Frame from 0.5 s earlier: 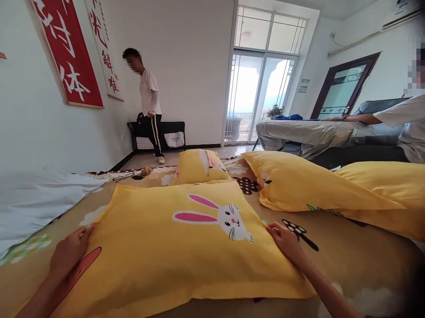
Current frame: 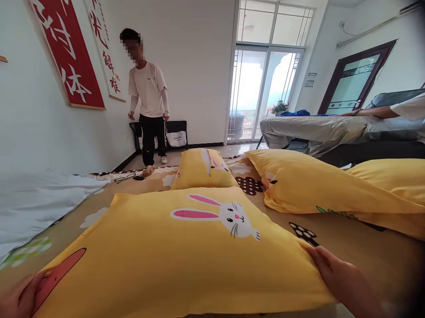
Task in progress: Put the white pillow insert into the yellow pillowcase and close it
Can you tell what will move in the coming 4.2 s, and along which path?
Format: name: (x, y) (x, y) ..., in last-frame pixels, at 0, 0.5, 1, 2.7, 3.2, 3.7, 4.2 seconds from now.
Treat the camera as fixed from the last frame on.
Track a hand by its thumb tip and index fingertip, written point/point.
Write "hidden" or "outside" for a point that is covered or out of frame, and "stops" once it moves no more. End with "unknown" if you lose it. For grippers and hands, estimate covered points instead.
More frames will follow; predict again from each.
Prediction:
right hand: (301, 250)/(305, 258) (253, 200)/(251, 194) (233, 230)/(233, 213) (200, 205)/(200, 197) (194, 197)/(195, 196) (238, 198)/(239, 198) (213, 210)/(212, 199)

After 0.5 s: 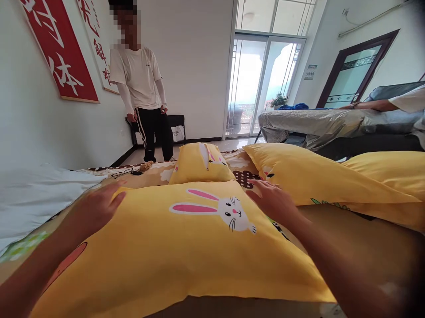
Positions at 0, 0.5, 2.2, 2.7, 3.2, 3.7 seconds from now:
right hand: (250, 192)/(248, 187) (230, 222)/(231, 206) (197, 198)/(197, 191) (192, 191)/(192, 190) (236, 191)/(236, 191) (211, 203)/(210, 192)

